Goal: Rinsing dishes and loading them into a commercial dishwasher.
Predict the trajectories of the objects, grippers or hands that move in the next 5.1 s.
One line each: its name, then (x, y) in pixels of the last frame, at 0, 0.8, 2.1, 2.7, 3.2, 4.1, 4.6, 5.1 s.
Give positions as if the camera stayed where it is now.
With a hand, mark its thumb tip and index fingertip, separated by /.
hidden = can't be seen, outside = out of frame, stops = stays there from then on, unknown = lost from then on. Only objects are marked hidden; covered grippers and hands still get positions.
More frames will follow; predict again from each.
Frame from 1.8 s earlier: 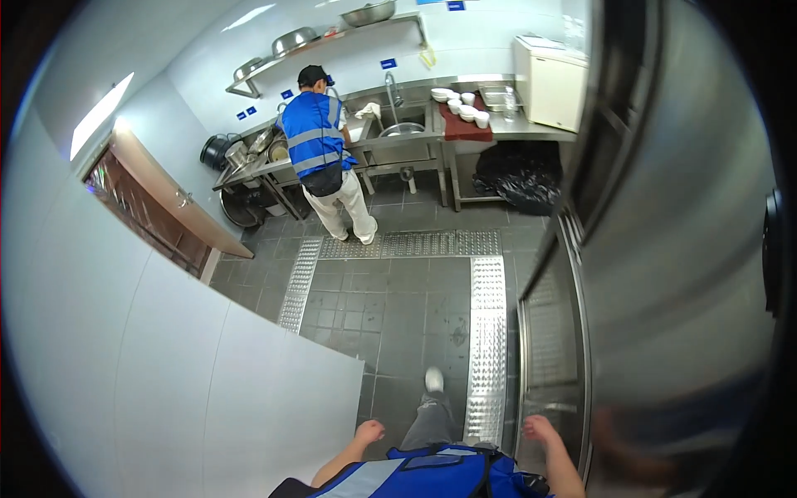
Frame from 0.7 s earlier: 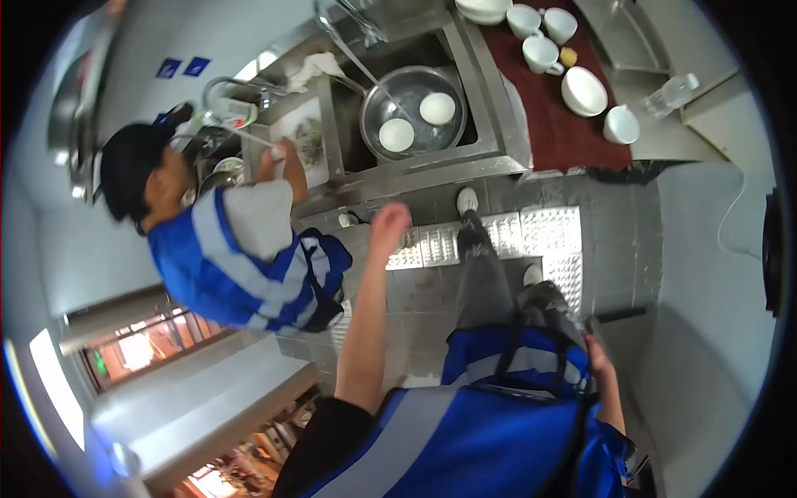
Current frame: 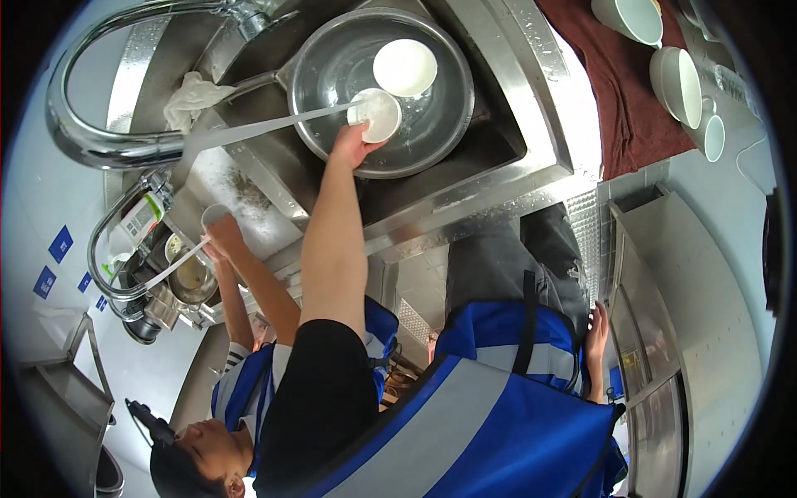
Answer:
white bowl: (374, 115) (362, 86) (529, 127) (623, 100) (632, 109) stops
white bowl: (405, 67) (405, 67) (405, 67) (405, 67) (405, 67) (374, 87) (374, 102) (361, 107)
left hand: (372, 122)/(374, 118) (371, 98)/(375, 87) (506, 135)/(497, 114) (597, 119)/(569, 81) (383, 87)/(384, 90) (385, 100)/(382, 92) (381, 116)/(377, 107) (359, 130)/(328, 120)
right hand: (599, 312)/(597, 303) (605, 270)/(598, 262) (624, 246)/(611, 242) (624, 247)/(609, 247) (612, 267)/(600, 270) (609, 247)/(598, 250) (614, 234)/(604, 240) (617, 231)/(606, 237)

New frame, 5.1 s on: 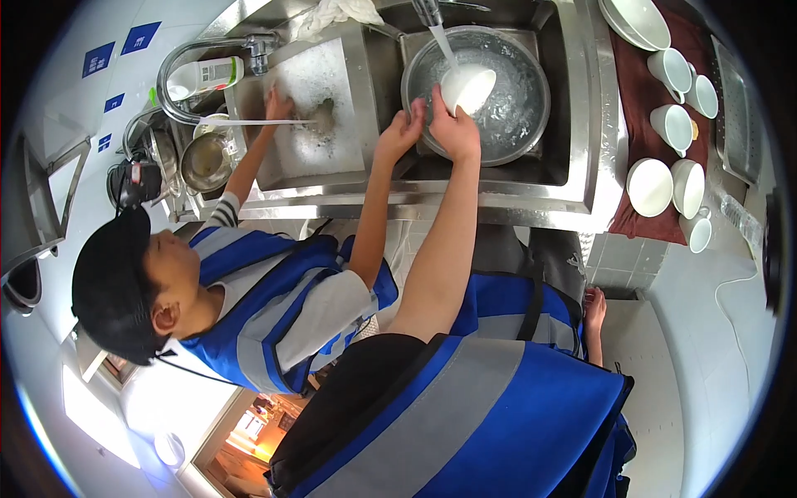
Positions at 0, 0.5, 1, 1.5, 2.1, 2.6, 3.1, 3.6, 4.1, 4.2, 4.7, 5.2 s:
white bowl: (468, 90) (414, 104) (580, 111) (628, 74) stops
white cup with handle: (491, 105) (491, 105) (491, 105) (491, 105) (485, 111) (465, 96) (452, 76) (472, 63) (405, 93) (380, 95) (447, 119) (721, 157)
left hand: (450, 106)/(432, 87) (400, 115)/(383, 104) (564, 123)/(553, 103) (611, 86)/(578, 49) (498, 125)/(498, 94) (486, 109)/(453, 87) (472, 93)/(433, 64) (489, 83)/(447, 55) (440, 108)/(427, 83) (417, 110)/(404, 85) (456, 141)/(441, 103) (707, 174)/(731, 142)
right hand: (597, 283)/(586, 287) (597, 280)/(584, 285) (600, 288)/(588, 291) (603, 297)/(591, 299) (612, 288)/(604, 291) (607, 284)/(600, 284) (601, 270)/(596, 266) (603, 263)/(597, 261) (602, 273)/(594, 269) (596, 271)/(587, 268) (591, 271)/(583, 268) (614, 275)/(608, 271)

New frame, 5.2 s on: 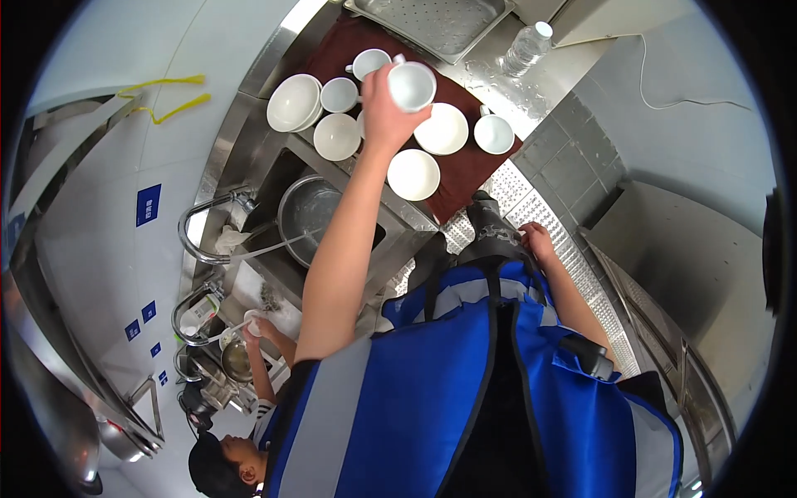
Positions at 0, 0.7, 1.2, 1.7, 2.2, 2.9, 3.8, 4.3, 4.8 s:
white bowl: (413, 174) (413, 174) (421, 173) (439, 129) (446, 123) (448, 122) hidden hidden hidden
white bowl: (336, 137) (336, 137) (336, 137) (336, 137) (336, 137) (346, 150) (444, 118) stops
white cup with handle: (410, 86) (443, 83) stops
white bowl: (255, 322) (255, 322) (255, 322) (255, 322) (255, 322) (255, 322) (255, 322) (343, 239) (317, 227)
left hand: (426, 108)/(395, 69) (463, 103)/(425, 71) (405, 183)/(398, 189) (411, 143)/(406, 147) (428, 136)/(405, 119) (343, 167)/(338, 159) (345, 243)/(343, 242) (342, 246)/(343, 242) (313, 238)/(311, 232)
right hand: (526, 226)/(520, 229) (545, 195)/(540, 200) (523, 195)/(518, 200) (521, 202)/(516, 205) (519, 201)/(514, 204) (523, 210)/(519, 213) (534, 221)/(529, 226) (519, 293)/(516, 295) (502, 282)/(499, 283)

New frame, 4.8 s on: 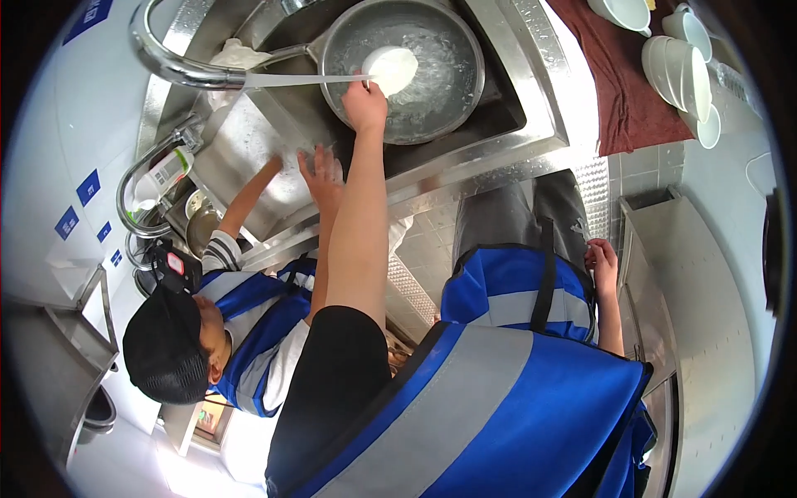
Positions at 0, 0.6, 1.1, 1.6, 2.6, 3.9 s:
white bowl: (390, 71) (373, 67) (309, 155) (354, 137) (743, 135) (723, 162)
stack of white bowls: (676, 76) (676, 76) (676, 76) (676, 76) (676, 76) (672, 97)
left hand: (369, 85)/(365, 76) (389, 77)/(383, 67) (315, 130)/(289, 129) (347, 139)/(319, 136) (669, 75)/(651, 33) (669, 132)/(628, 67)
right hand: (594, 244)/(589, 242) (598, 236)/(591, 234) (602, 207)/(595, 206) (622, 205)/(613, 205) (718, 167)/(712, 161) (686, 93)/(669, 72)

